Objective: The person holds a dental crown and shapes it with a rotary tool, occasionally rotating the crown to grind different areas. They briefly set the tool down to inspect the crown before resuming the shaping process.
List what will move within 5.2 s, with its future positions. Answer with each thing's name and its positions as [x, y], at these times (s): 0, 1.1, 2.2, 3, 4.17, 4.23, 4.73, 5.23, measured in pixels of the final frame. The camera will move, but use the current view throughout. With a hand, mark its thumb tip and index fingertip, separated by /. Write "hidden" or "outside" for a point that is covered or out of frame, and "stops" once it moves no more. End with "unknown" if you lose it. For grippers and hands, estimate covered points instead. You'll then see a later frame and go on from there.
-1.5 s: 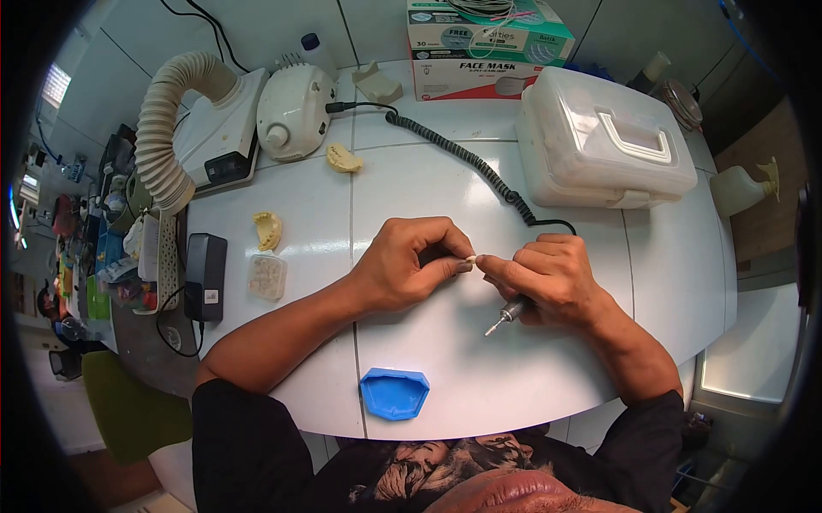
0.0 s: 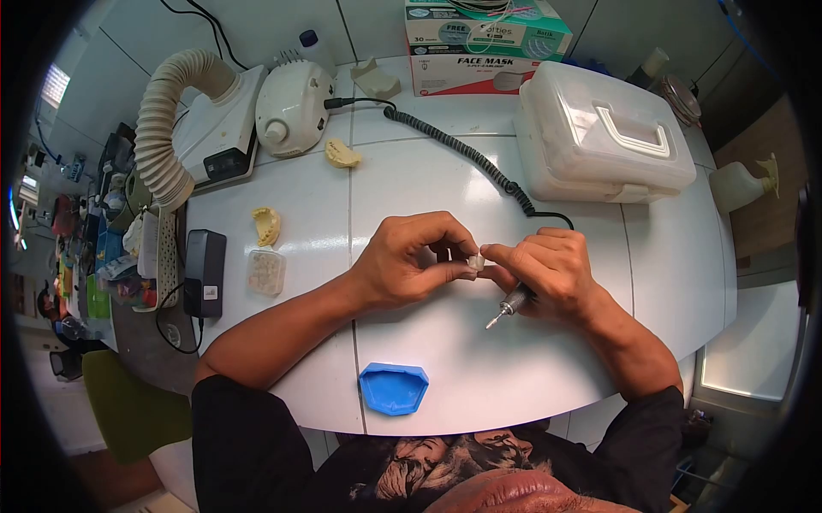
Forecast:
small ivory dental crown: [477, 263] [482, 265] [458, 223] [461, 235] stops
rotary handpiece with coiled cord: [518, 299] [518, 301] [513, 236] stops
left hand: [465, 272]/[467, 255] [461, 276]/[465, 267] [458, 239]/[460, 217] [461, 250]/[459, 230] stops
right hand: [497, 270]/[491, 251] [501, 274]/[500, 265] [496, 244]/[525, 237] stops

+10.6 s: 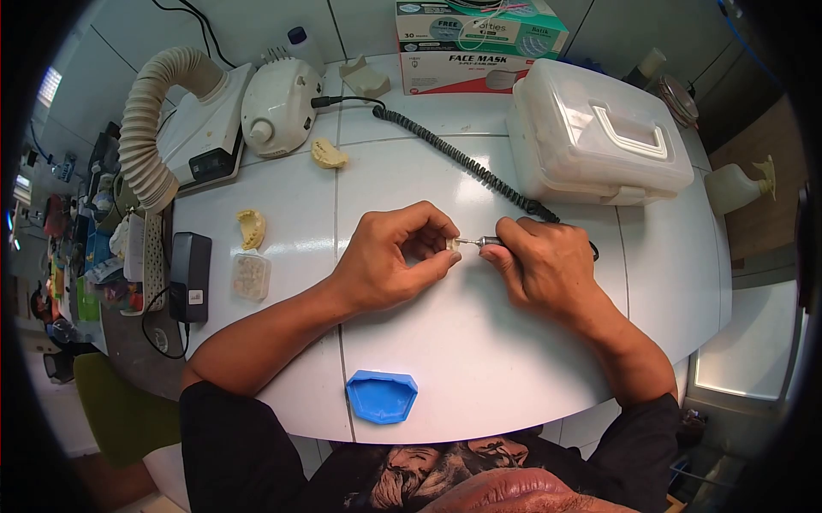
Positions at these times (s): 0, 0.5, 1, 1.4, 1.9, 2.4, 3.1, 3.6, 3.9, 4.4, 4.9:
small ivory dental crown: [452, 244] [452, 243] [450, 242] [451, 244] [451, 245] [450, 239] [450, 239] [449, 238] [452, 241] [453, 243] [444, 223]
left hand: [451, 258]/[450, 239] [452, 257]/[449, 240] [450, 256]/[449, 239] [450, 257]/[449, 238] [451, 259]/[449, 240] [451, 253]/[443, 235] [447, 253]/[443, 235] [448, 252]/[440, 235] [450, 257]/[446, 238] [450, 257]/[447, 237] [441, 234]/[447, 219]
right hand: [483, 251]/[513, 250] [484, 250]/[514, 251] [484, 249]/[515, 251] [485, 248]/[514, 251] [483, 251]/[513, 251] [487, 248]/[516, 253] [485, 251]/[516, 256] [486, 252]/[517, 255] [485, 250]/[517, 254] [490, 239]/[517, 249] [490, 230]/[518, 243]

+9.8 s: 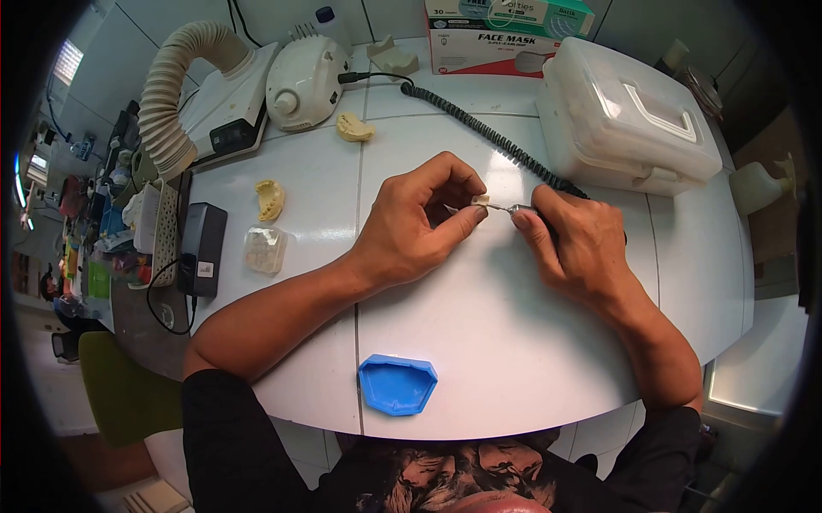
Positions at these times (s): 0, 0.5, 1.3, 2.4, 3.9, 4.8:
left hand: [480, 218]/[475, 196] [474, 220]/[475, 201] [474, 213]/[480, 199] [479, 208]/[477, 186] [479, 205]/[475, 180] [476, 205]/[478, 177]

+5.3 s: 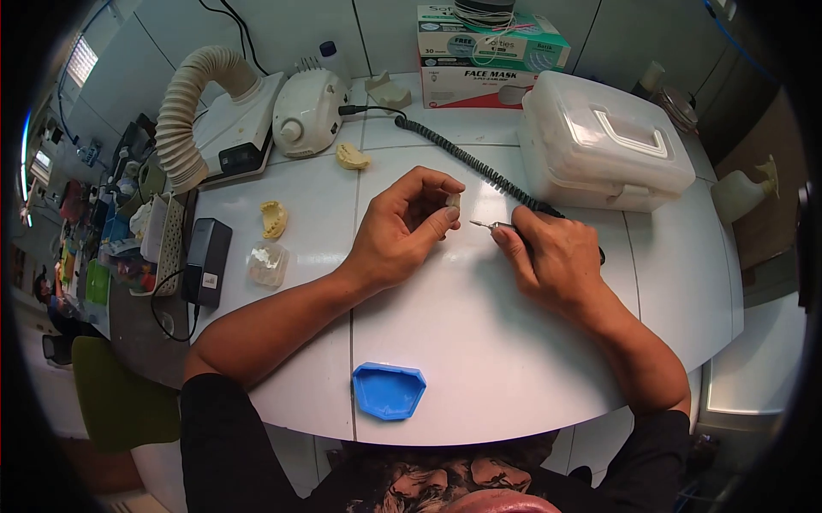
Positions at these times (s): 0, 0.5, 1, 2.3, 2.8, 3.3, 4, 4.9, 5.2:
small ivory dental crown: [453, 201] [451, 202] [311, 94] [250, 386] hidden hidden [344, 226] [378, 252] [363, 258]
rotary handpiece with coiled cord: [510, 230] [512, 231] hidden [579, 352] [589, 132] [690, 130] [456, 233] [442, 241] [507, 268]
left hand: [456, 215]/[458, 193] [456, 214]/[455, 195] [312, 115]/[318, 76] [226, 382]/[263, 381] [265, 124]/[278, 129] [165, 181]/[177, 158] [348, 232]/[354, 219] [379, 260]/[375, 245] [363, 270]/[356, 250]

